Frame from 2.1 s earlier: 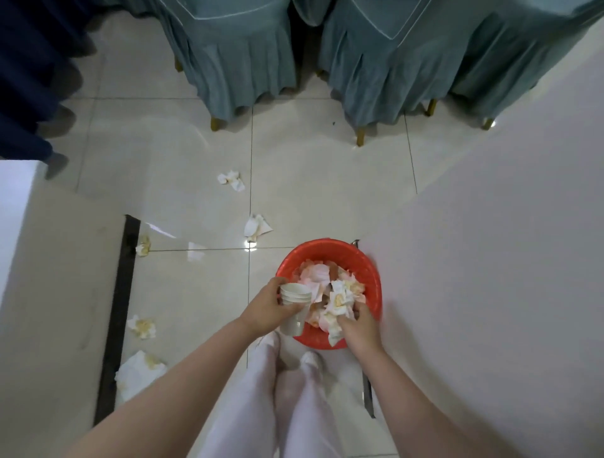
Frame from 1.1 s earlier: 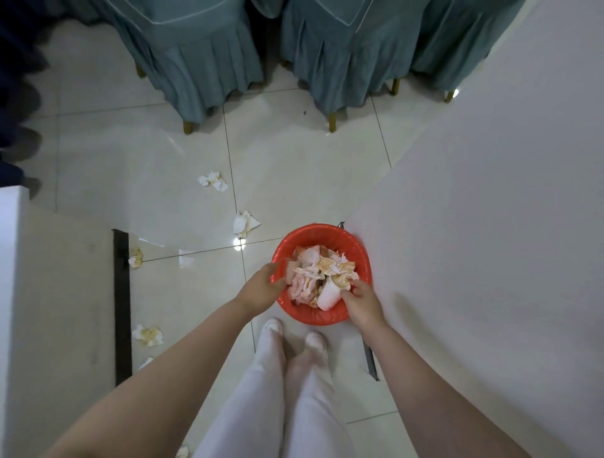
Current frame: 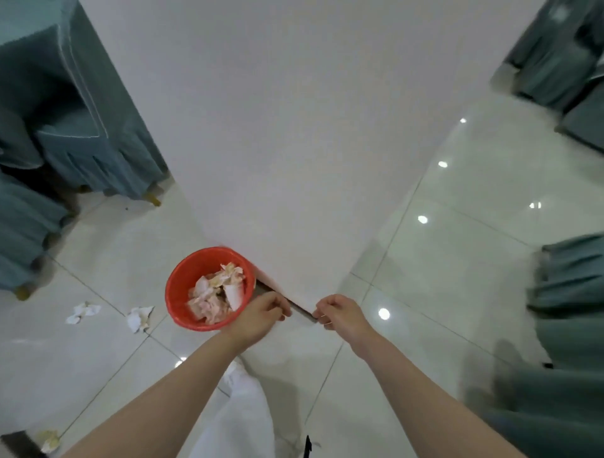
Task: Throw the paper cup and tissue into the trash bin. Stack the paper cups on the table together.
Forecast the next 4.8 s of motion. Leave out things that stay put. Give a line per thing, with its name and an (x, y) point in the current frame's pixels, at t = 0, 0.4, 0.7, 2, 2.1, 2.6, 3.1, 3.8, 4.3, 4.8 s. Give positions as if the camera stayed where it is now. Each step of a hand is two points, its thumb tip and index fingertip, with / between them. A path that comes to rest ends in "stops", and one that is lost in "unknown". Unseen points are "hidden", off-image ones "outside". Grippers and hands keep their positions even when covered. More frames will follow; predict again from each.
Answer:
left hand: (277, 312)/(287, 313) (411, 363)/(427, 369) (516, 393)/(534, 405) outside outside outside outside outside outside outside
right hand: (321, 306)/(318, 310) (476, 407)/(465, 398) outside outside outside outside outside outside outside outside

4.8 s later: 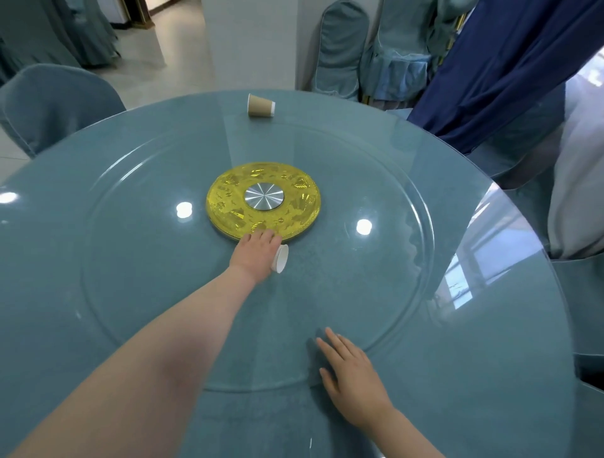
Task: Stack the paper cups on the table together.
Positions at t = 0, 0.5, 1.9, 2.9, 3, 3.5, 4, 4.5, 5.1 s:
small white paper cup: (277, 258) (212, 341) hidden outside outside outside outside outside outside
left hand: (265, 265)/(274, 240) (219, 345)/(211, 313) outside outside outside outside outside outside outside
right hand: (320, 369)/(315, 338) (297, 361)/(303, 339) outside outside outside outside outside outside outside

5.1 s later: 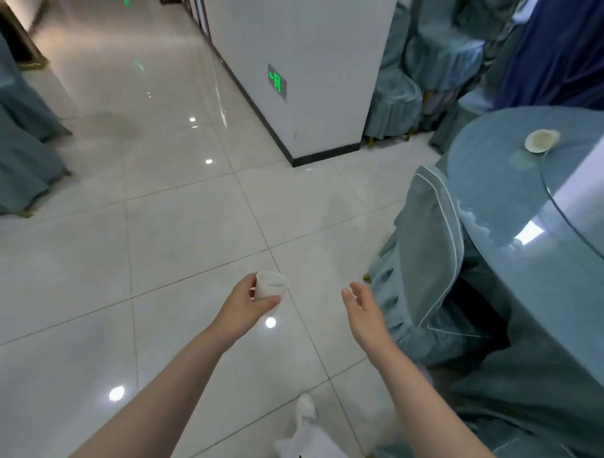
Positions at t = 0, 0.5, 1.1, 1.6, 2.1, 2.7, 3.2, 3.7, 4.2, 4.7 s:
small white paper cup: (271, 290) (316, 172) (350, 113) (414, 108) (489, 131) (513, 148) (506, 141) (509, 110) (514, 84) (562, 70)
brown paper cup: (542, 141) (542, 141) (542, 141) (542, 141) (542, 141) (543, 139) (515, 141) (503, 103) (497, 73) (542, 67)
left hand: (278, 296)/(271, 277) (320, 176)/(315, 165) (350, 116)/(350, 107) (415, 109)/(419, 106) (483, 117)/(493, 114) (532, 132)/(562, 133) (507, 134)/(529, 132) (504, 96)/(512, 93) (502, 66)/(505, 62) (553, 57)/(552, 59)
right hand: (344, 289)/(349, 281) (368, 176)/(373, 177) (372, 124)/(382, 129) (414, 106)/(422, 105) (496, 127)/(496, 132) (523, 144)/(521, 152) (517, 136)/(514, 146) (519, 103)/(515, 115) (522, 74)/(518, 88) (566, 65)/(562, 69)

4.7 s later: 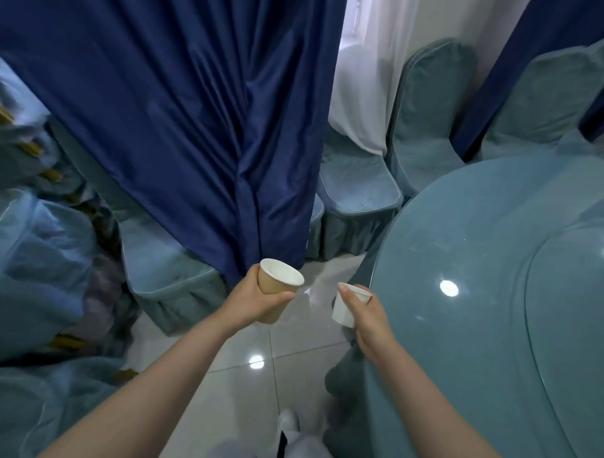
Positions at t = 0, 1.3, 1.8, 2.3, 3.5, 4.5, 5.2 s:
small white paper cup: (349, 305) (432, 154) (482, 144) (534, 147) outside outside outside
brown paper cup: (277, 289) (395, 134) (453, 127) (515, 132) outside outside outside
left hand: (295, 293)/(275, 265) (399, 133)/(399, 119) (461, 122)/(460, 115) (522, 127)/(524, 122) outside outside outside
right hand: (337, 286)/(338, 293) (434, 145)/(437, 155) (488, 139)/(488, 143) (540, 140)/(541, 150) outside outside outside

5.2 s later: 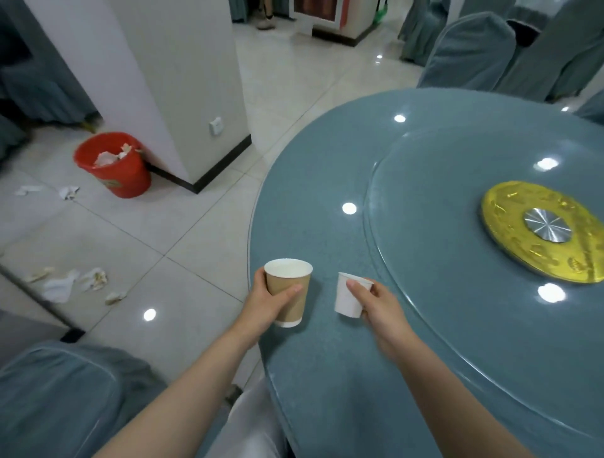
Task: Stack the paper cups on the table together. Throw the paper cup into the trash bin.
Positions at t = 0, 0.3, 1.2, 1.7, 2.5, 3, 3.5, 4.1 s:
small white paper cup: (352, 295) (281, 255) (113, 133) (90, 97) (47, 69) (58, 73) (83, 106) (70, 113)
brown paper cup: (288, 291) (231, 260) (84, 151) (57, 116) (18, 78) (37, 80) (66, 108) (59, 113)
left hand: (298, 286)/(276, 266) (237, 253)/(220, 241) (83, 143)/(83, 145) (53, 109)/(54, 115) (13, 70)/(13, 78) (34, 73)/(33, 83) (64, 102)/(62, 111) (51, 109)/(51, 122)
right hand: (347, 283)/(348, 282) (279, 248)/(287, 248) (119, 129)/(126, 138) (92, 95)/(95, 104) (50, 69)/(52, 74) (60, 74)/(61, 76) (77, 101)/(87, 109) (72, 93)/(78, 101)

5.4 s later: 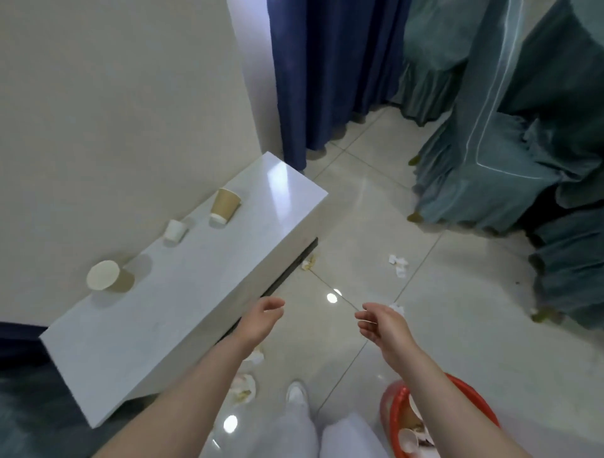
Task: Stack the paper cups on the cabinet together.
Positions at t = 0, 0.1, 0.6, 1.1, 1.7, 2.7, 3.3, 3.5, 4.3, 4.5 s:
brown paper cup: (110, 278) (110, 278) (110, 278) (110, 278) (111, 281) (160, 245) (170, 243) (173, 245) (171, 242) (174, 246)
brown paper cup: (225, 207) (225, 207) (225, 207) (225, 207) (225, 205) (194, 211) (194, 216) stops
left hand: (281, 310)/(284, 305) (263, 307)/(266, 301) (211, 302)/(210, 298) (181, 288)/(168, 293) (131, 274)/(101, 289) (148, 238)/(152, 240) (158, 234)/(162, 236) (160, 236)/(165, 238) stops
right hand: (366, 308)/(362, 309) (349, 297)/(346, 296) (297, 251)/(296, 248) (256, 226)/(255, 228) (213, 209)/(224, 218) (189, 214)/(187, 218) (186, 220)/(191, 221) (186, 222)/(190, 223) (186, 222)/(186, 226) (187, 224)/(186, 228)

